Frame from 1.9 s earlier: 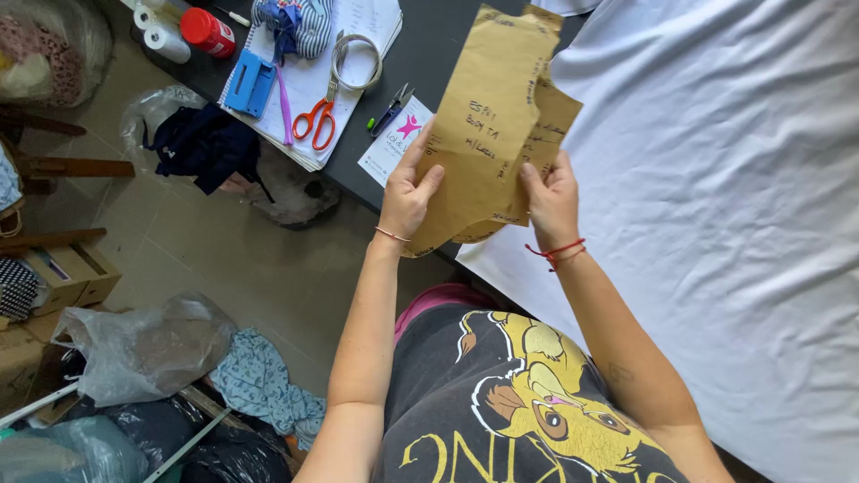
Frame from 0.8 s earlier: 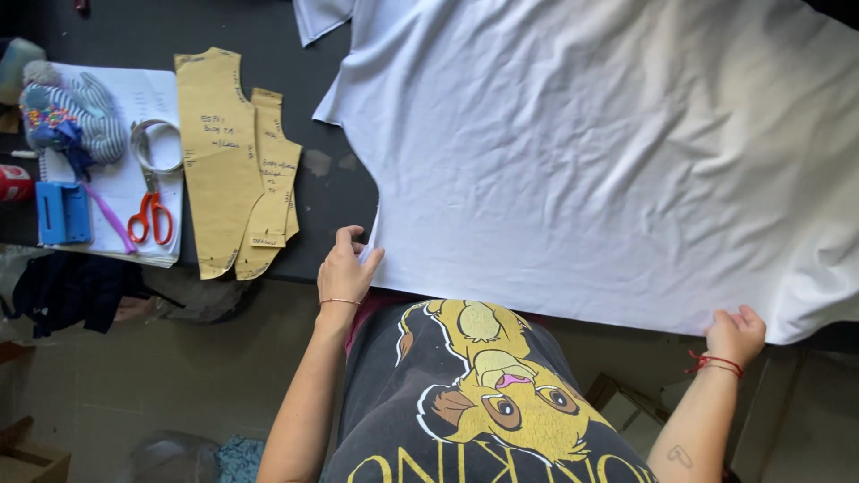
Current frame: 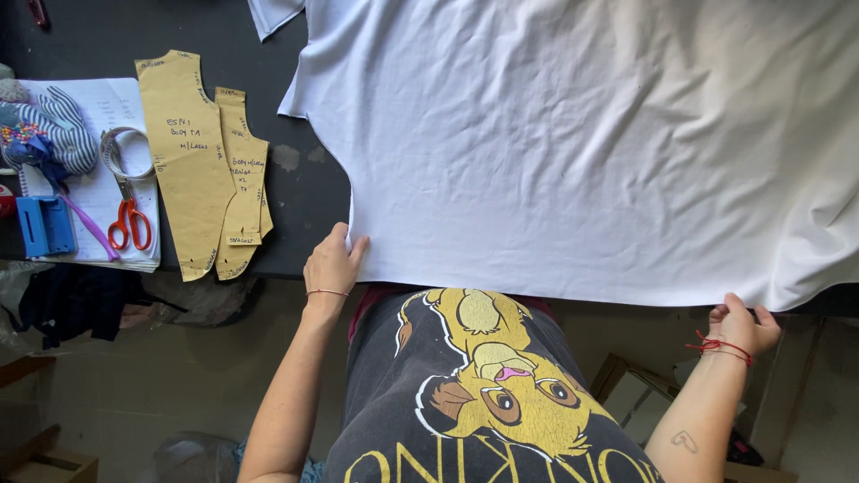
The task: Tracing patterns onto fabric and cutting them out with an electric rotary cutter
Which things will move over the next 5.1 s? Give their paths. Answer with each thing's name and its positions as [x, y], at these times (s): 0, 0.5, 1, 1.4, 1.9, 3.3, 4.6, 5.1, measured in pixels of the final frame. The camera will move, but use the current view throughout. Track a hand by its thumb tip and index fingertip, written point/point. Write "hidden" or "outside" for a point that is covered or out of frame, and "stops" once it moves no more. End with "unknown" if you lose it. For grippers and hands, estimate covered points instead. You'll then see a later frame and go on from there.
white fabric: [570, 148] [553, 147] [550, 75] [536, 50] [512, 36] [471, 65] stops
left hand: [363, 240]/[342, 250] [345, 269]/[336, 256] [335, 85]/[340, 86] [333, 66]/[341, 69] [512, 153]/[509, 112] [380, 138]/[385, 122] [427, 141]/[395, 101] [266, 180]/[235, 162]
right hand: [729, 296]/[759, 306] [775, 334]/[800, 325] [844, 114]/[832, 103] [811, 100]/[813, 94] [504, 111]/[515, 78] [457, 177]/[451, 151] [510, 155]/[519, 124] [507, 159]/[513, 126]

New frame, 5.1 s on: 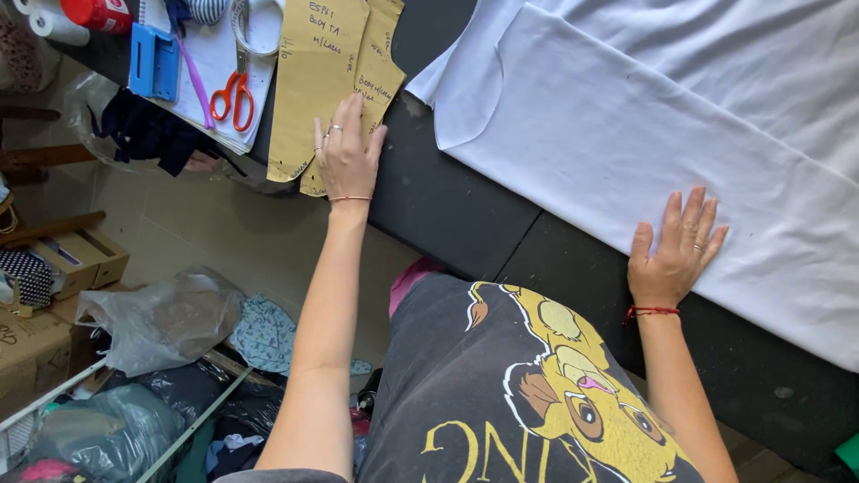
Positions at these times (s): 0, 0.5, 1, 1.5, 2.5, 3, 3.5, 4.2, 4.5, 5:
white fabric: [658, 141] [658, 141] [658, 141] [658, 141] [658, 141] [658, 141] [658, 141] [658, 141] [736, 152] [756, 175]
small paper sleeve pattern: [368, 101] [354, 113] [523, 136] [578, 153] [565, 135] [575, 126] [589, 111] outside [492, 9] [492, 9]
left hand: [381, 126]/[360, 96] [348, 116]/[353, 106] [486, 173]/[475, 157] [510, 152]/[500, 128] [500, 133]/[494, 102] [503, 132]/[502, 85] [513, 118]/[520, 86] [475, 23]/outside [545, 78]/[579, 23] [491, 169]/[500, 170]
right hand: [645, 223]/[676, 194] [650, 220]/[678, 193] [575, 229]/[583, 196] [609, 191]/[611, 185] [616, 211]/[628, 190] [615, 206]/[642, 173] [623, 204]/[664, 160] outside outside [833, 396]/[840, 390]

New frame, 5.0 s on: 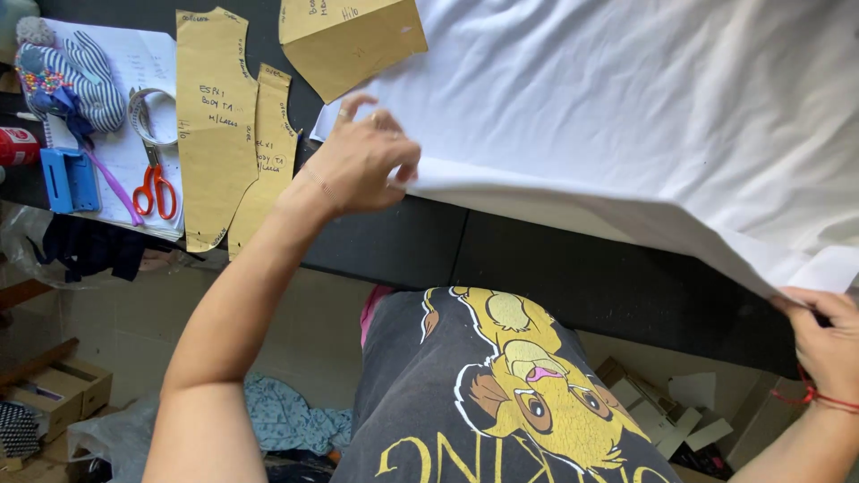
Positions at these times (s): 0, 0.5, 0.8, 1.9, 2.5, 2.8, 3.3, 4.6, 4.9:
white fabric: [611, 121] [598, 146] [588, 137] [572, 134] stops
small paper sleeve pattern: [352, 36] [352, 36] [352, 36] [352, 36] [368, 44] [476, 153] [443, 168] stops
left hand: [395, 182]/[401, 180] [391, 189]/[383, 179] [396, 129]/[395, 113] [397, 154]/[365, 120] [371, 86]/[372, 72] [516, 241]/[515, 204] [436, 217]/[441, 198] [409, 197]/[392, 161] [407, 193]/[391, 162]
right hand: [779, 296]/[782, 289] [820, 278]/[813, 272] [783, 219]/[784, 209] [503, 204]/[515, 165] [553, 184]/[555, 156] [521, 163]/[531, 153] [482, 165]/[504, 153] [518, 171]/[537, 156] [521, 170]/[536, 160]

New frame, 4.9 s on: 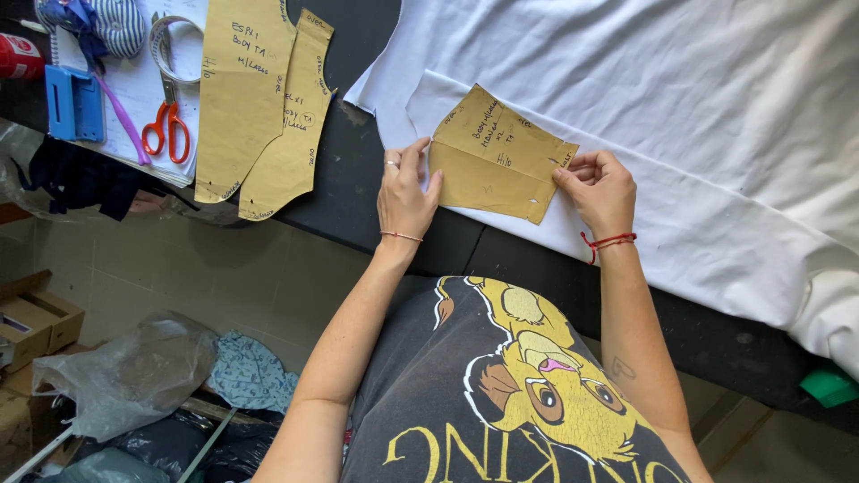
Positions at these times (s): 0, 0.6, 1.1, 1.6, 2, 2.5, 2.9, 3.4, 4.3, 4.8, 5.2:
white fabric: [631, 148] [642, 137] [653, 122] [643, 141] stops
small paper sleeve pattern: [499, 156] [526, 132] [526, 132] [536, 112] [529, 119] [518, 131] [511, 138] [508, 137] [499, 136] [503, 136] [507, 137]
left hand: [437, 176]/[427, 141] [439, 93]/[426, 82] [443, 67]/[441, 37] [468, 111]/[455, 96] [460, 117]/[452, 102] [452, 135]/[444, 120] [451, 138]/[443, 125] [514, 197]/[511, 143] [510, 190]/[500, 137] [501, 186]/[500, 139] [508, 186]/[498, 139]
right hand: [557, 170]/[573, 161] [725, 208]/[740, 198] [747, 177]/[765, 174] [572, 150]/[584, 141] [566, 158]/[575, 150] [561, 167]/[574, 160] [553, 176]/[569, 170] [556, 177]/[571, 171] [551, 173]/[567, 167] [539, 161]/[551, 155] [555, 172]/[568, 165]

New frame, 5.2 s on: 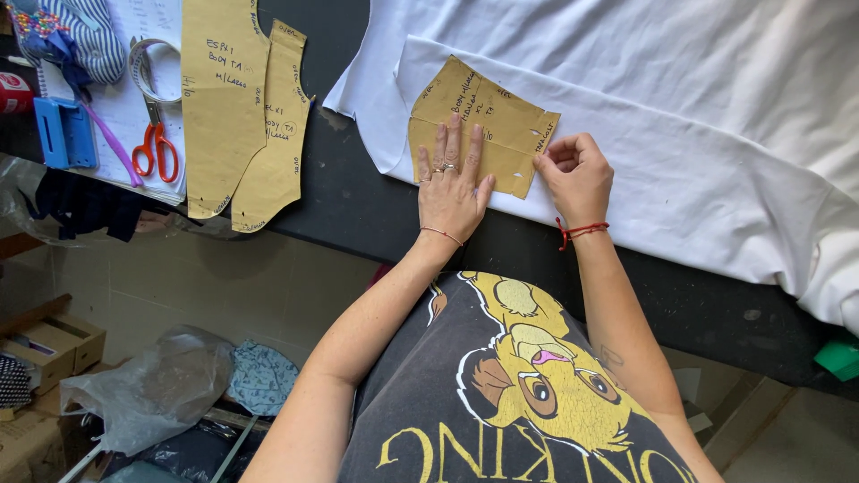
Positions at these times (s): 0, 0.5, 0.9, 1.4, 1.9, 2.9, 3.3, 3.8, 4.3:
left hand: [493, 176]/[478, 128] [494, 176]/[479, 129] [494, 178]/[479, 129] [495, 178]/[481, 129] [494, 178]/[480, 129] [497, 175]/[482, 127] [486, 184]/[454, 132] [491, 110]/[461, 46] [484, 200]/[470, 161]
right hand: [539, 158]/[551, 150] [536, 156]/[552, 150] [530, 154]/[546, 144] [528, 150]/[532, 147] [544, 157]/[544, 162] [519, 165]/[537, 128] [525, 166]/[539, 129] stops

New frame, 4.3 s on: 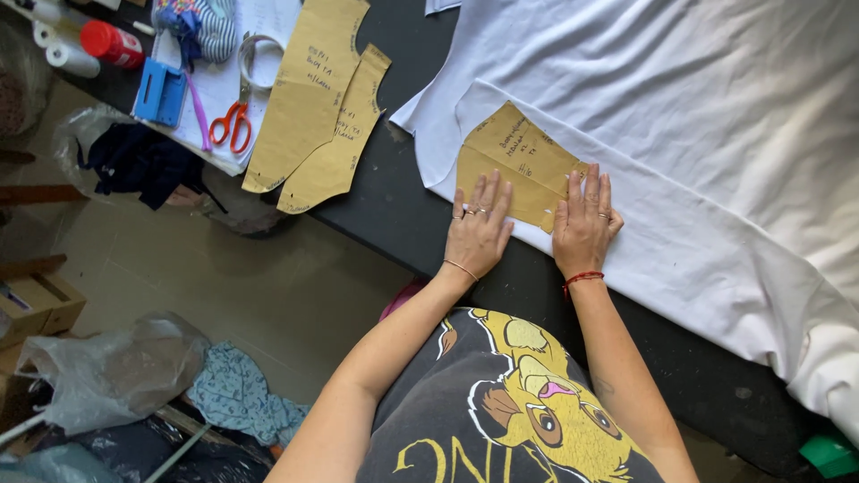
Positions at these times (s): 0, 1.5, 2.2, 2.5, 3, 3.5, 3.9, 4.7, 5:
large paper back pattern (ESP): [306, 87] [259, 50] [267, 62] stops
paper front pattern (DEL): [346, 141] [322, 88] [325, 115] stops
blue pen with white cap: hidden [328, 124] [547, 159] [531, 157] [463, 143] [489, 90] [530, 78] [586, 144] [630, 176]
left hand: [515, 223]/[512, 184] [261, 126]/[264, 84] [382, 172]/[402, 152] [497, 232]/[520, 200] [502, 220]/[511, 207] [489, 223]/[511, 194] [487, 216]/[511, 182] [509, 192]/[525, 128] [531, 180]/[541, 153]
right hand: [563, 201]/[572, 172] [340, 122]/[327, 110] [504, 159]/[529, 146] [492, 152]/[494, 147] [436, 174]/[437, 169] [460, 105]/[460, 104] [494, 86]/[497, 87] [565, 127]/[565, 124] [613, 154]/[609, 154]

